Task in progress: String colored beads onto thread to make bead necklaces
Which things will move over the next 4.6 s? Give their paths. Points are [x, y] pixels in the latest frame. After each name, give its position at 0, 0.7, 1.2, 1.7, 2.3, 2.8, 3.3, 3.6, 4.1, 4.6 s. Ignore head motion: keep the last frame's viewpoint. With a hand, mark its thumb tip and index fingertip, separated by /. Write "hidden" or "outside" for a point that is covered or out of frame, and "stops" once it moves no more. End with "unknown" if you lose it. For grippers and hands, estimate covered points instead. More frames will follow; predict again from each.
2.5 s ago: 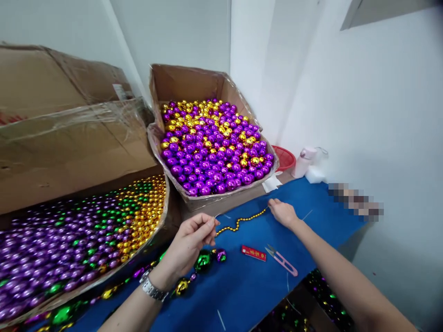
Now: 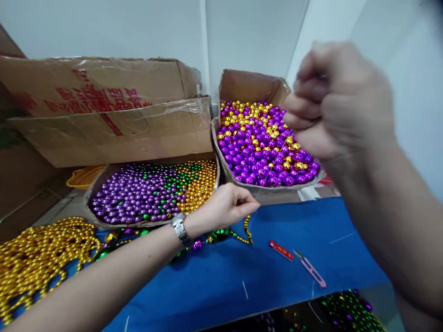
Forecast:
purple, green and gold bead necklace: [187, 244] [180, 242] [181, 241] [179, 237] [176, 237] [175, 237] stops
left hand: [261, 207]/[260, 217] [256, 213]/[252, 222] [250, 215]/[252, 214] [243, 221]/[261, 215] [245, 215]/[256, 211] [242, 215]/[248, 211] [244, 218]/[254, 212] [242, 224]/[256, 219] [226, 218]/[226, 223] [221, 210]/[219, 221]
right hand: [306, 66]/[318, 81] [249, 201]/[245, 197] [257, 222]/[255, 227] [247, 220]/[238, 226] [247, 211]/[241, 216] [248, 218]/[245, 226] [248, 216]/[238, 223] [242, 230]/[234, 238] [253, 224]/[256, 232] [262, 218]/[259, 228]

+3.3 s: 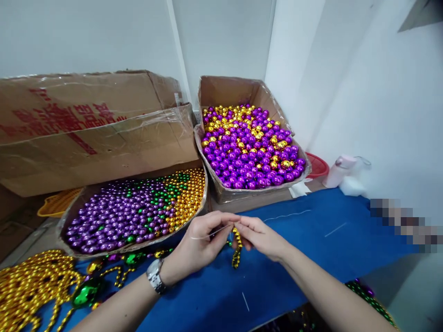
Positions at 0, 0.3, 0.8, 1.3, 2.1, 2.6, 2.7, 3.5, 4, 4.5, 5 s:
purple, green and gold bead necklace: [156, 264] [157, 263] [158, 261] [156, 262] [167, 257] [131, 256] [130, 254] [173, 280] [185, 268] [183, 272] [176, 270]
left hand: [232, 229]/[242, 220] [231, 236]/[244, 228] [214, 231]/[215, 236] [208, 222]/[206, 236] [201, 182]/[197, 196] unknown
right hand: [237, 225]/[229, 233] [232, 241]/[226, 250] [243, 232]/[247, 241] [252, 224]/[251, 235] [226, 199]/[237, 204] [183, 123]/[226, 132] [188, 122]/[226, 129] [224, 205]/[244, 198] [231, 202]/[237, 214] [223, 201]/[224, 198] [229, 201]/[225, 197]

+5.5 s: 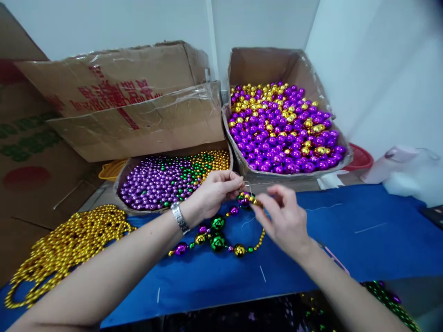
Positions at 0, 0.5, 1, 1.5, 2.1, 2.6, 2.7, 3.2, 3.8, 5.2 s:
purple, green and gold bead necklace: [219, 229] [206, 234] [204, 233] [201, 231] [204, 230] [205, 232] stops
left hand: [248, 181]/[244, 188] [254, 210]/[251, 219] [239, 209]/[240, 206] [232, 212]/[244, 215] [225, 206]/[226, 216] [225, 213]/[223, 224] [225, 215]/[225, 225] [243, 220]/[243, 223] [232, 211]/[234, 216] [234, 212]/[233, 217]
right hand: [255, 206]/[254, 198] [256, 204]/[254, 207] [251, 203]/[249, 210] [249, 211]/[252, 220] [269, 196]/[267, 207] [267, 202]/[269, 214] [266, 205]/[266, 218] [239, 205]/[235, 207] [241, 220]/[236, 220] [244, 222]/[236, 221]

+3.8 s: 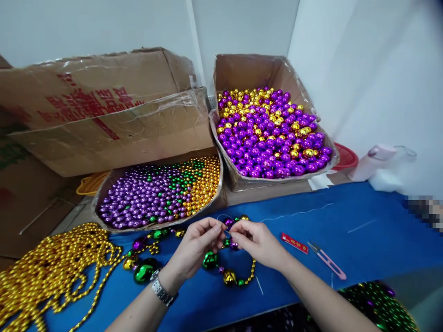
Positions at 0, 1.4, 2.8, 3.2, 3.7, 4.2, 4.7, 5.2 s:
purple, green and gold bead necklace: [192, 254] [191, 256] [190, 257] [191, 256] [191, 254] [188, 256] [209, 244] [204, 241]
pink thread snips: [329, 262] [329, 262] [329, 262] [329, 262] [329, 262] [329, 262] [329, 262] [324, 250]
left hand: [222, 226]/[224, 231] [223, 228]/[224, 232] [224, 232]/[224, 238] [214, 228]/[214, 238] [220, 236]/[214, 249] [230, 230]/[234, 233] [246, 242]/[245, 225] [235, 227]/[233, 219]
right hand: [233, 235]/[227, 235] [235, 238]/[227, 236] [235, 241]/[234, 246] [262, 218]/[255, 227] [252, 229]/[257, 240] [237, 235]/[238, 248] [252, 193]/[247, 204] [311, 246]/[313, 241]

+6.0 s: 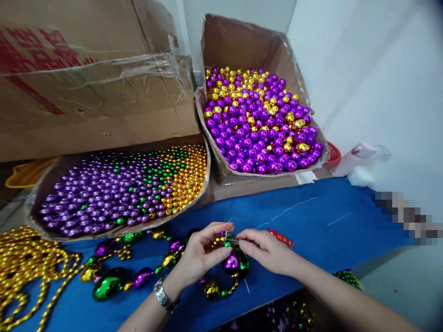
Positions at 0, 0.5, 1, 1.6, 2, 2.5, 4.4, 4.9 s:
pink thread snips: [239, 242] [282, 226] [306, 239] stops
red lighter: [281, 238] [281, 238] [276, 233] [242, 237] [239, 238] [265, 231] [282, 238] [282, 238]
left hand: [231, 250]/[234, 228] [225, 243]/[225, 218] [231, 241]/[228, 208] [238, 255]/[235, 214] [237, 254]/[235, 214] [239, 245]/[233, 204] unknown
right hand: [240, 243]/[237, 249] [278, 229]/[274, 224] [277, 238]/[274, 230] [240, 231]/[253, 247] [238, 232]/[249, 248] [259, 232]/[260, 235] unknown

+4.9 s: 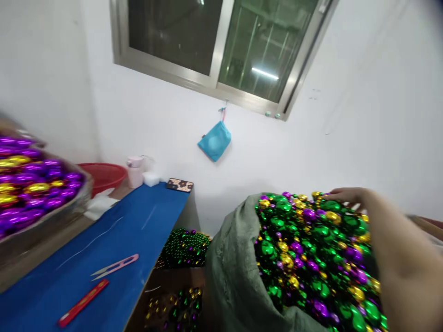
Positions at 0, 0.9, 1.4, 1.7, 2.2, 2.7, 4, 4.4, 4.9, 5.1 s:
white thread scrap: hidden hidden outside [138, 313] hidden hidden hidden hidden hidden hidden

